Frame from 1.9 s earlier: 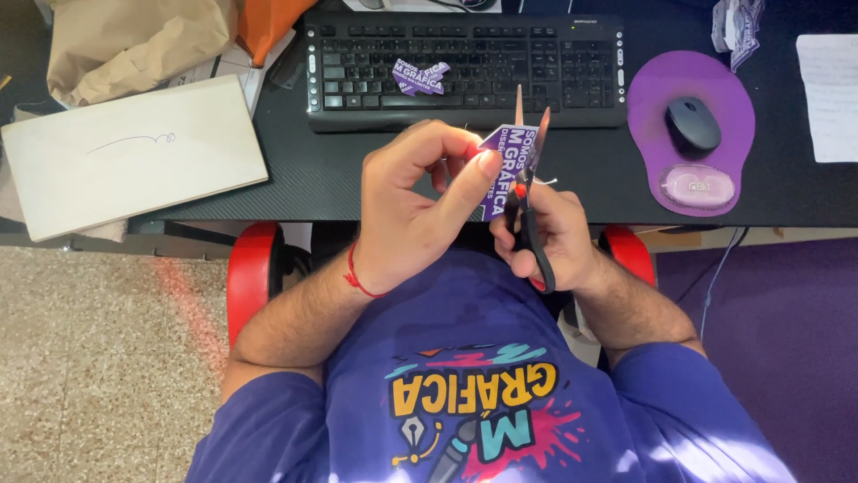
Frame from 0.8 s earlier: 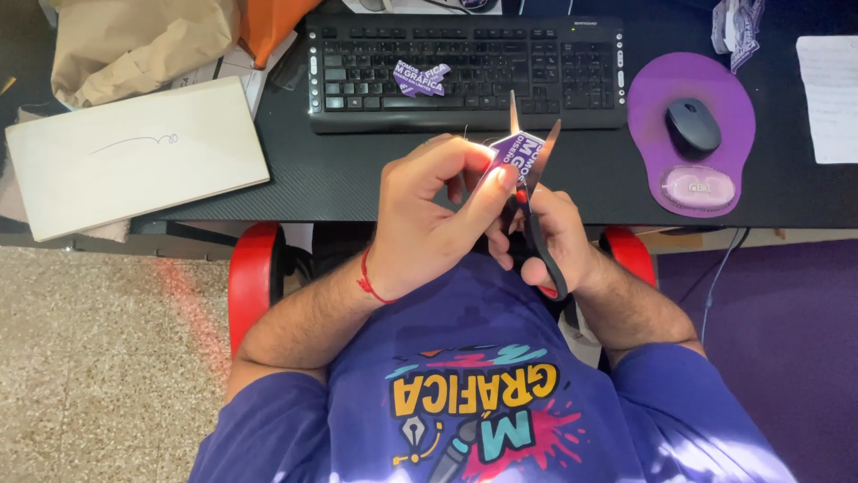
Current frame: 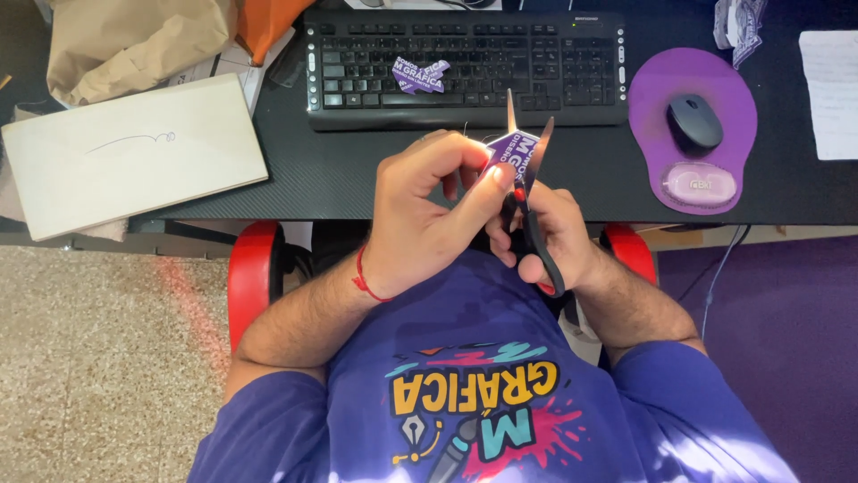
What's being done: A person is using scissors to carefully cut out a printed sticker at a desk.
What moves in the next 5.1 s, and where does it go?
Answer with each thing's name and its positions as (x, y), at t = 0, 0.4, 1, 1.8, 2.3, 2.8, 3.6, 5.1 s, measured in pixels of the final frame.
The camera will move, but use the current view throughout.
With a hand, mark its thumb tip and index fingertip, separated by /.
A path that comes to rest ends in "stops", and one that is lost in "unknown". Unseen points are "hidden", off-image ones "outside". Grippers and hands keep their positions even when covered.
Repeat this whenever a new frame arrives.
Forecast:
purple arrow-shaped printed sticker: (507, 169) (510, 180) (518, 184) (504, 184) (501, 186) (502, 193) (512, 190) (506, 179)
left hand: (506, 166)/(492, 187) (508, 175)/(482, 198) (520, 181)/(486, 208) (503, 175)/(478, 198) (499, 178)/(470, 199) (498, 185)/(464, 207) (514, 185)/(486, 207) (502, 173)/(490, 192)
right hand: (529, 284)/(489, 222) (530, 280)/(493, 218) (529, 279)/(497, 223) (521, 268)/(495, 211) (528, 278)/(492, 216) (532, 281)/(496, 225) (534, 274)/(507, 228) (530, 270)/(500, 215)

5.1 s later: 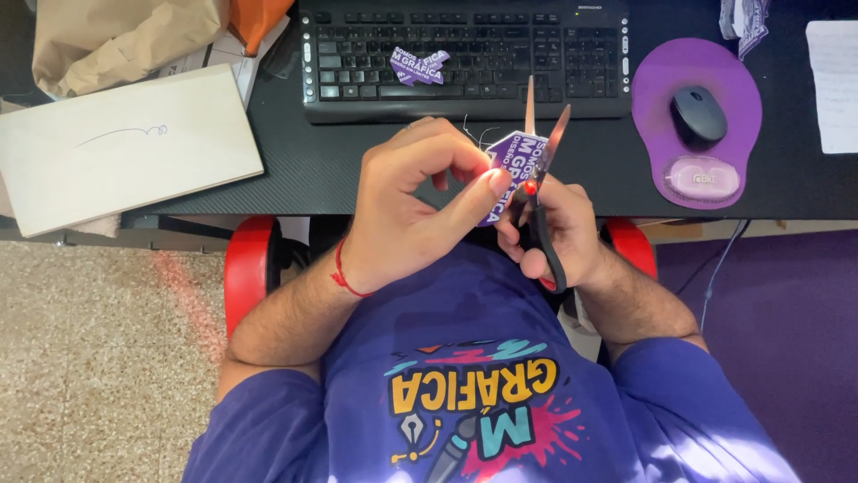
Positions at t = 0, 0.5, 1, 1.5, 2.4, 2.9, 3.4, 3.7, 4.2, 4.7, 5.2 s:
purple arrow-shaped printed sticker: (508, 174) (506, 172) (511, 176) (524, 193) (515, 185) (507, 175) (512, 180) (522, 192) (525, 191) (514, 186) (509, 188)
left hand: (504, 168)/(492, 188) (496, 164)/(484, 183) (501, 168)/(490, 192) (527, 199)/(502, 221) (513, 183)/(484, 203) (499, 174)/(483, 194) (503, 178)/(487, 197) (518, 195)/(496, 213) (525, 196)/(503, 219) (507, 189)/(484, 209) (505, 188)/(479, 208)

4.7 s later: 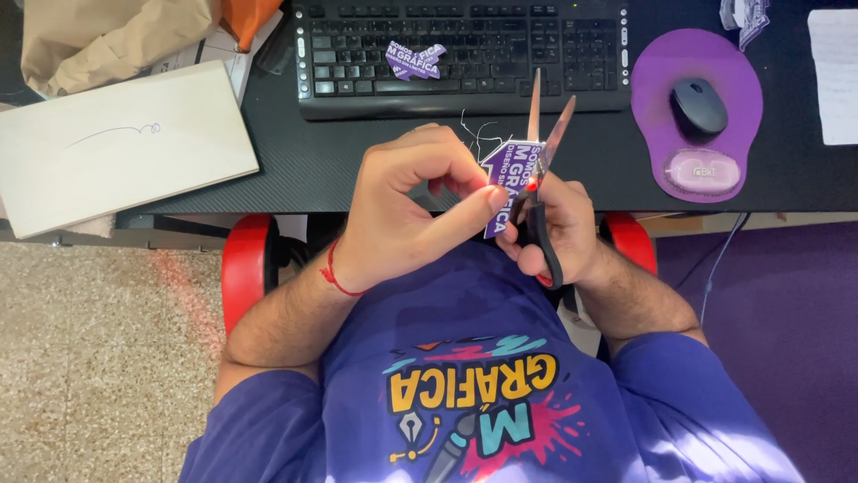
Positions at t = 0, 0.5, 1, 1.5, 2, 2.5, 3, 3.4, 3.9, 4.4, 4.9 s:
purple arrow-shaped printed sticker: (511, 182) (506, 184) (522, 192) (518, 190) (495, 175) (514, 182) (503, 171) (489, 161) (483, 142) (481, 154) (478, 155)
left hand: (504, 185)/(481, 206) (502, 184)/(476, 205) (520, 194)/(495, 218) (513, 192)/(494, 213) (485, 177)/(470, 196) (519, 194)/(508, 226) (506, 185)/(496, 204) (482, 167)/(474, 179) (471, 135)/(475, 149) (511, 165)/(511, 171) (507, 168)/(507, 168)
right hand: (526, 264)/(496, 203) (523, 263)/(493, 197) (531, 267)/(494, 205) (527, 264)/(507, 222) (524, 262)/(496, 206) (537, 267)/(500, 201) (538, 261)/(505, 200) (533, 267)/(501, 205) (524, 267)/(498, 207) (533, 276)/(495, 208) (529, 275)/(499, 214)

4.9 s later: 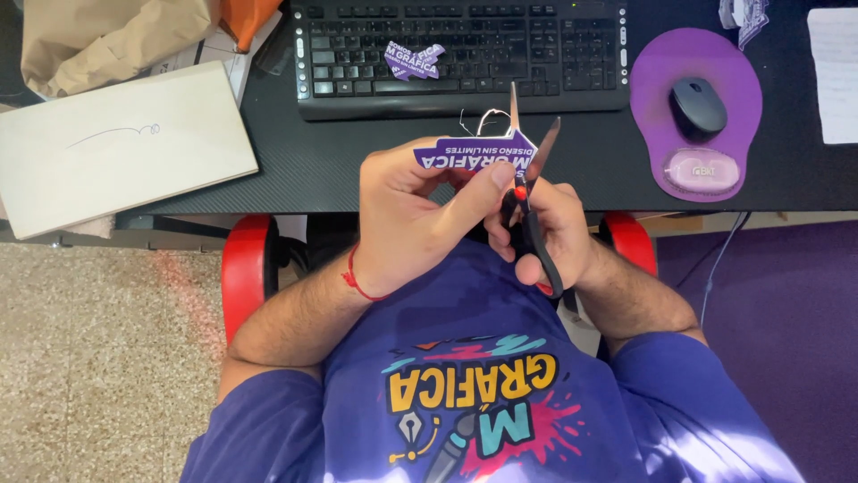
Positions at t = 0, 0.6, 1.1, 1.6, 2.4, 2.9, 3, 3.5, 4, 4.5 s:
black and red scissors: (520, 193) (529, 188) (523, 192) (519, 194) (512, 192) (528, 186) (529, 186) (523, 183) (517, 181) (511, 177)
purple arrow-shaped printed sticker: (476, 156) (483, 169) (478, 153) (475, 151) (469, 146) (482, 173) (482, 173) (474, 166) (466, 166) (459, 159)
left hand: (505, 169)/(506, 168) (512, 171)/(495, 209) (506, 167)/(502, 171) (501, 164)/(498, 165) (494, 159)/(491, 167) (508, 174)/(497, 195) (510, 176)/(496, 196) (502, 167)/(487, 187) (497, 161)/(486, 179) (485, 160)/(478, 174)
right hand: (528, 275)/(498, 215) (530, 270)/(492, 204) (528, 272)/(495, 213) (527, 275)/(497, 215) (519, 273)/(491, 212) (529, 269)/(495, 199) (530, 270)/(493, 200) (524, 263)/(497, 204) (516, 261)/(498, 203) (506, 255)/(492, 201)

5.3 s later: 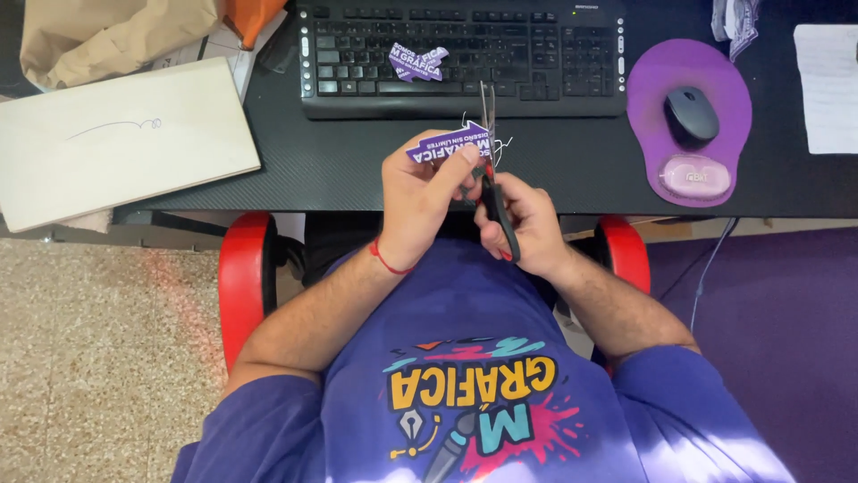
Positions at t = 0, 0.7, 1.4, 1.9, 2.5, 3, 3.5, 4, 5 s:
black and red scissors: (489, 173) (486, 164) (478, 162) (480, 173) (472, 188) stops
purple arrow-shaped printed sticker: (450, 146) (451, 143) (440, 140) (423, 137) stops
left hand: (475, 149)/(476, 151) (475, 143)/(474, 158) (468, 146)/(465, 152) (449, 139)/(444, 134) (442, 148)/(445, 153) stops
right hand: (479, 233)/(472, 204) (481, 219)/(467, 190) (469, 210)/(463, 192) (483, 225)/(466, 198) (476, 236)/(460, 192) stops

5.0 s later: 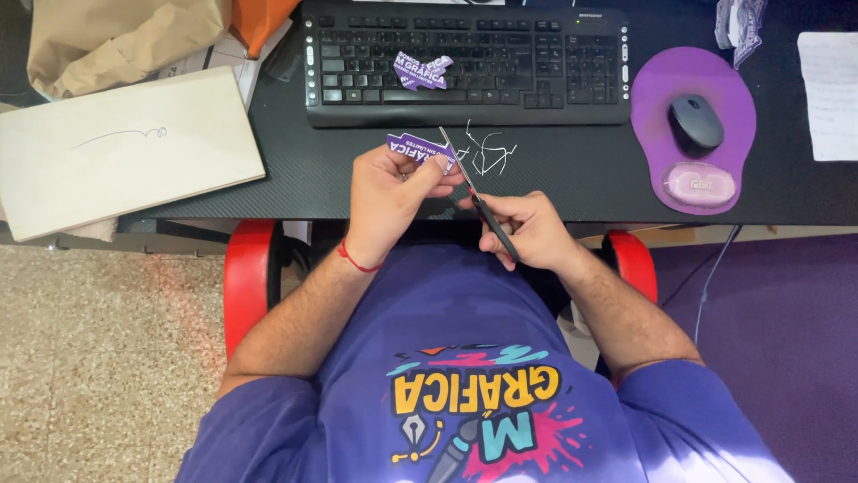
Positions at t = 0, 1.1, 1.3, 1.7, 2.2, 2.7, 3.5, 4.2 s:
black and red scissors: (476, 196) (525, 141) (551, 131) (516, 203) (493, 218) (491, 211) (486, 207) (487, 204)
purple arrow-shaped printed sticker: (422, 150) (485, 186) (488, 171) (457, 130) (453, 126) (462, 137) (476, 153) (483, 154)
left hand: (446, 158)/(448, 162) (468, 206)/(461, 157) (471, 194)/(465, 166) (442, 153)/(440, 160) (439, 151)/(439, 160) (453, 162)/(446, 169) (466, 179)/(465, 184) (464, 178)/(465, 185)
right hand: (478, 247)/(465, 200) (484, 186)/(497, 158) (494, 172)/(514, 148) (492, 264)/(489, 222) (509, 277)/(489, 255) (497, 271)/(485, 246) (477, 261)/(474, 236) (483, 259)/(476, 237)

